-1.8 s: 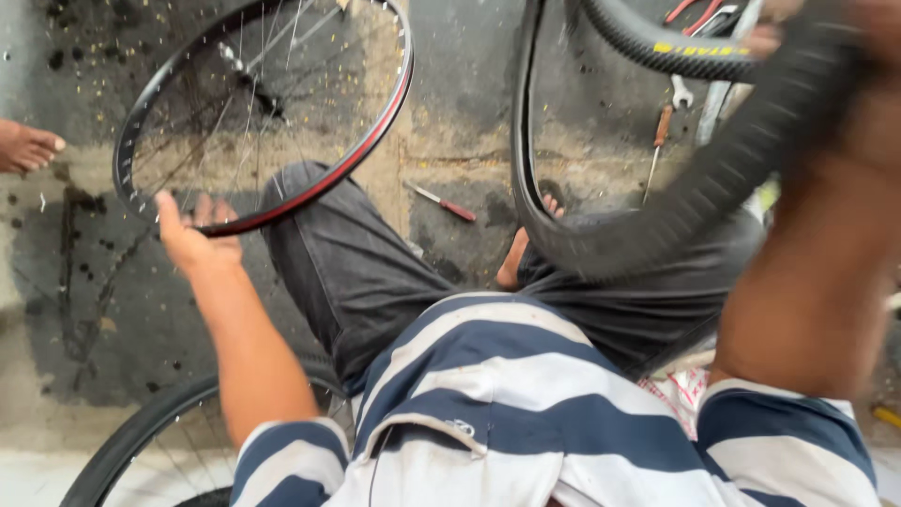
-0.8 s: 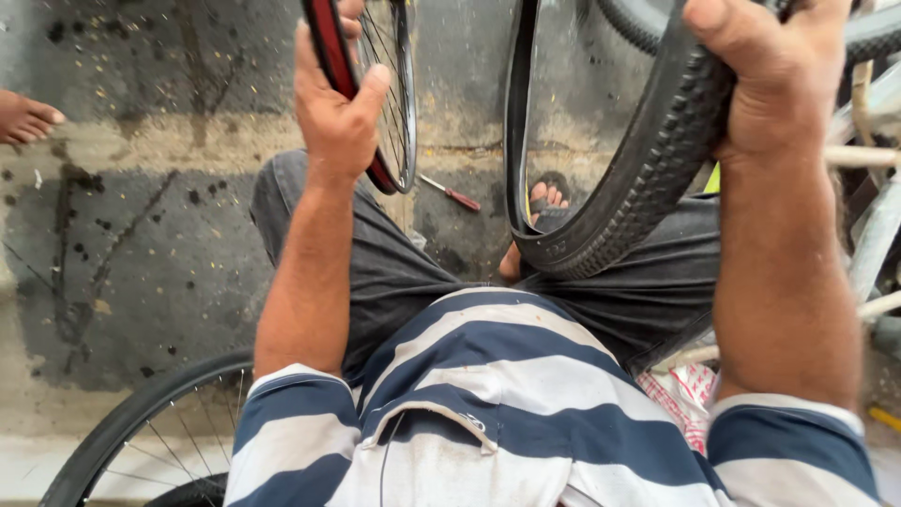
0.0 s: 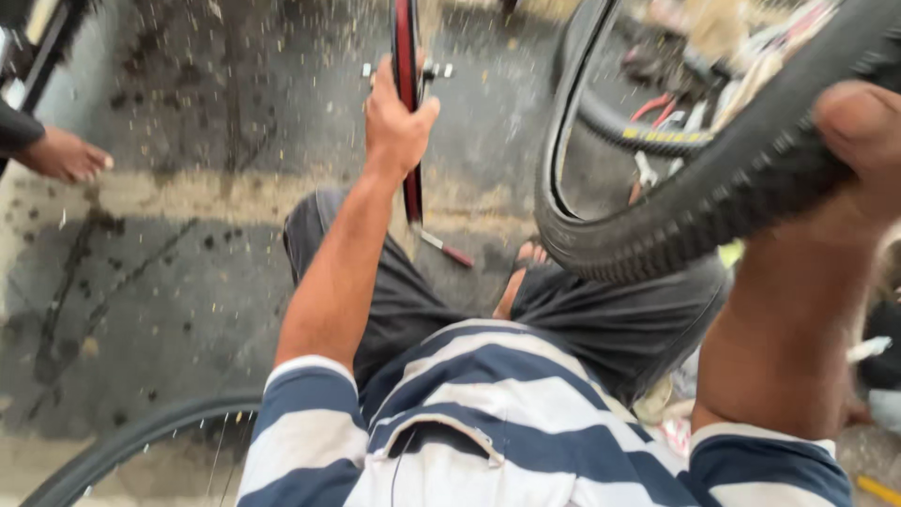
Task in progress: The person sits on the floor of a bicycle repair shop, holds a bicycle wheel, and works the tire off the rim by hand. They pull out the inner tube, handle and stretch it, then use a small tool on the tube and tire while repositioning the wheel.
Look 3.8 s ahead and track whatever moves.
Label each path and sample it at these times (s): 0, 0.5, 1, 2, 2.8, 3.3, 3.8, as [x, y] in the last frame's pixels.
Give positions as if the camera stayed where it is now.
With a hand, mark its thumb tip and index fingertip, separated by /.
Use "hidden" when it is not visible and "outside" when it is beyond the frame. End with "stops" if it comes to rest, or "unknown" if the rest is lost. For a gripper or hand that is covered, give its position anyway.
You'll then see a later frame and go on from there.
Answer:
spoked wheel rim with red rim tape: [408, 77] [420, 137] [496, 75] [501, 80] [427, 34] outside [362, 105]
black knobby bicycle tire: [704, 141] [639, 202] [659, 158] [630, 140] [668, 36] [668, 18] [599, 167]
left hand: [430, 101]/[411, 58] [448, 125]/[428, 122] [478, 128]/[468, 79] [487, 124]/[484, 78] [394, 84]/[379, 35] [258, 75]/[211, 17] [348, 115]/[322, 77]
right hand: [814, 129]/[795, 97] [766, 136]/[758, 135] [842, 123]/[788, 76] [761, 140]/[719, 98] outside [885, 16]/outside [699, 146]/[661, 115]

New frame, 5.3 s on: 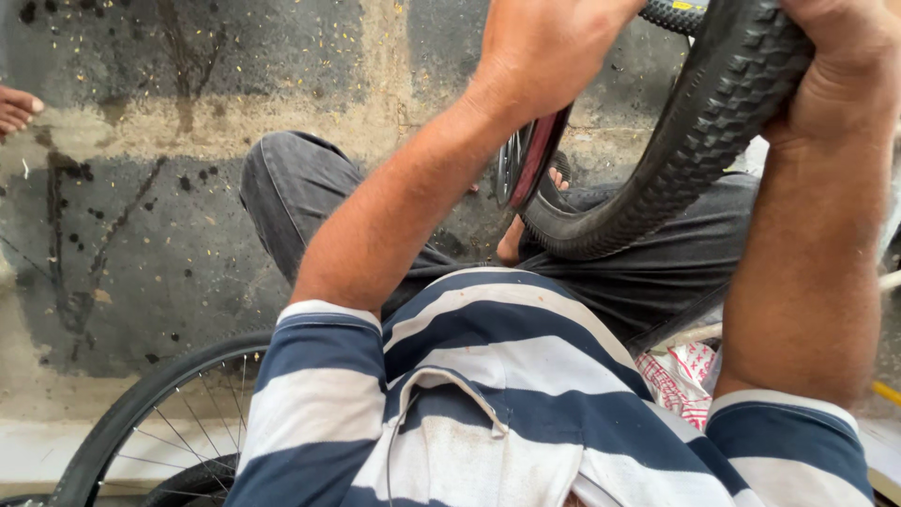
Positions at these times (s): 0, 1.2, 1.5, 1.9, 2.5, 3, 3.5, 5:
spoked wheel rim with red rim tape: [535, 134] outside outside outside outside [608, 6] [614, 19] outside
black knobby bicycle tire: [676, 134] [710, 100] outside outside outside [707, 7] [704, 24] outside
right hand: [789, 8]/outside outside outside outside outside outside outside outside

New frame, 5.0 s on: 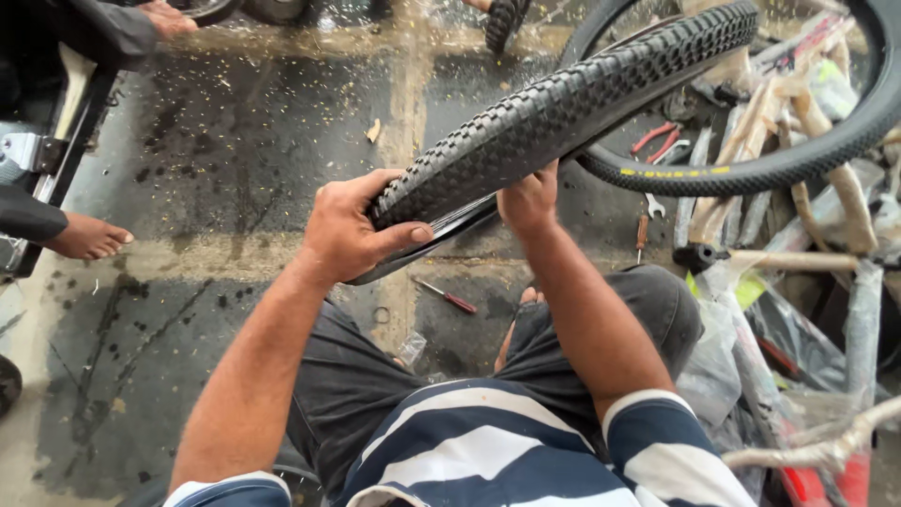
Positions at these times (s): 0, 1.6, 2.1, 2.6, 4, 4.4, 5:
spoked wheel rim with red rim tape: [528, 176] [491, 217] [508, 174] [449, 151] [440, 152] [456, 148] [451, 150]
black knobby bicycle tire: [549, 120] [470, 193] [473, 179] [443, 138] [439, 114] [454, 115] [452, 118]
red-handled screwdriver: [446, 296] [446, 296] [446, 296] [415, 291] [347, 198] [268, 255] [347, 205]
left hand: [434, 233]/[412, 175] [419, 300]/[382, 233] unknown

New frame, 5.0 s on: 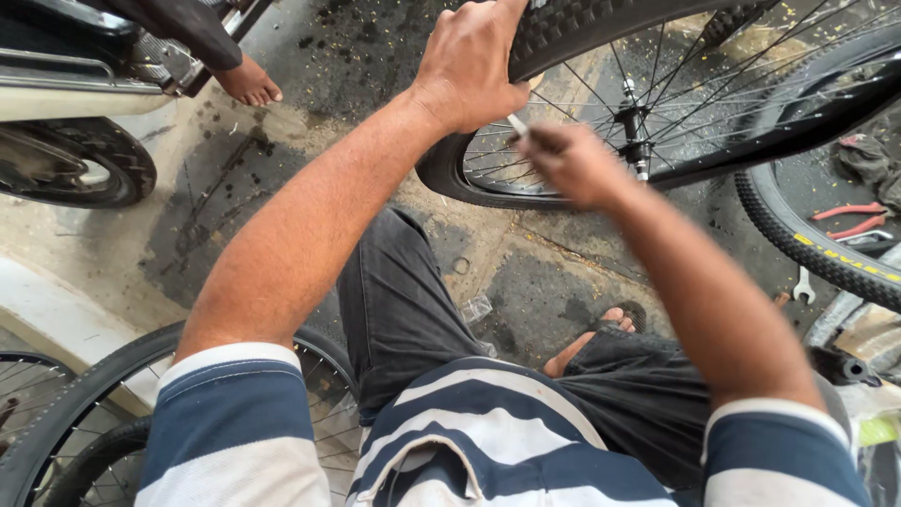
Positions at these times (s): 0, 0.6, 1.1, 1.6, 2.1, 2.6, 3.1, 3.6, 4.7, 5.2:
spoked wheel rim with red rim tape: [633, 127] [647, 129] [641, 133] [650, 126] [653, 125] [668, 129] [660, 134] [629, 144] [641, 147] [580, 135]
black knobby bicycle tire: [655, 92] [649, 109] [662, 79] [668, 77] [670, 81] [704, 76] [665, 113] [633, 121] [636, 128] [561, 133]
red-handled screwdriver: [535, 138] [470, 219] [521, 156] [488, 189] [540, 140] [517, 206] [482, 209] [520, 164] [432, 184] [498, 257]
left hand: [522, 82]/[520, 6] [576, 122]/[559, 46] [495, 123]/[471, 55] [516, 91]/[504, 14] [525, 96]/[512, 34] [532, 100]/[533, 13] [565, 115]/[548, 63] [516, 120]/[499, 68] [549, 144]/[519, 111] unknown
right hand: [525, 140]/[518, 146] [460, 222]/[458, 206] [509, 166]/[515, 166] [473, 138]/[469, 161] [526, 137]/[513, 130] [508, 139]/[502, 162] [470, 206]/[472, 206] [507, 165]/[516, 163] [439, 171]/[445, 168] [493, 268]/[495, 252]

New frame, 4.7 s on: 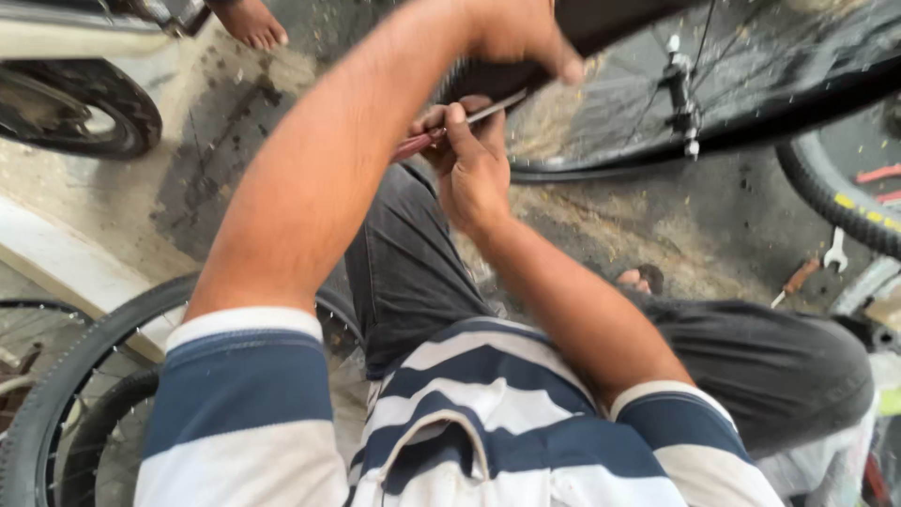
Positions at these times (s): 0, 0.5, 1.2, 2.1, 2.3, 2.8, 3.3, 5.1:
spoked wheel rim with red rim tape: [680, 92] [610, 79] [543, 68] [602, 111] stops
black knobby bicycle tire: [676, 70] [592, 78] [515, 85] [593, 120] stops
red-handled screwdriver: [450, 127] [514, 216] [548, 286] stops
right hand: [457, 115]/[463, 111] [508, 227]/[511, 210] [555, 263]/[566, 222] [771, 431]/[795, 449] [723, 429]/[734, 432] outside [798, 369]/[839, 369] outside

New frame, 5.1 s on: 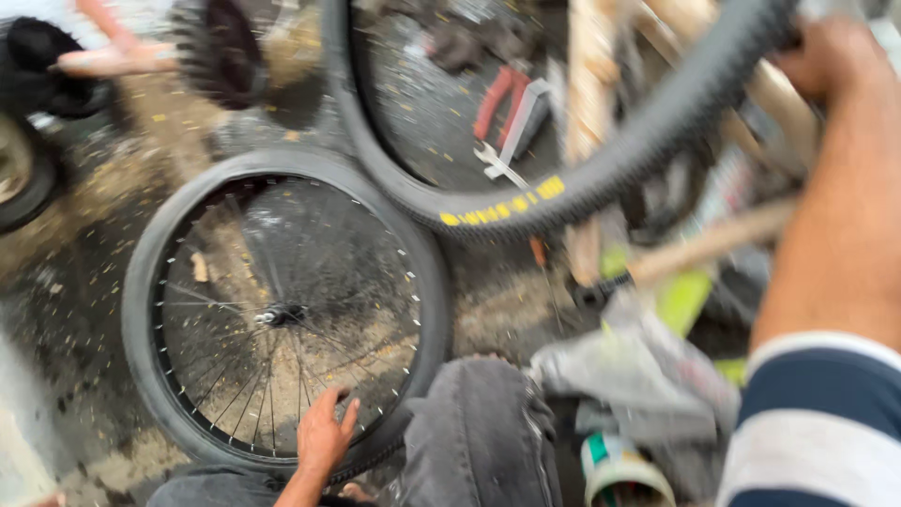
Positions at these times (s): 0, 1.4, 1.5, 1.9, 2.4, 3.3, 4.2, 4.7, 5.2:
folded black inner tube: hidden hidden hidden outside [188, 465] [321, 492] outside [280, 467] [441, 332]
left hand: [356, 401]/[345, 390] [348, 377]/[340, 364] [360, 391]/[357, 375] outside/[191, 474] [163, 460]/[187, 442] outside/[318, 465] outside [194, 486]/[220, 435] outside

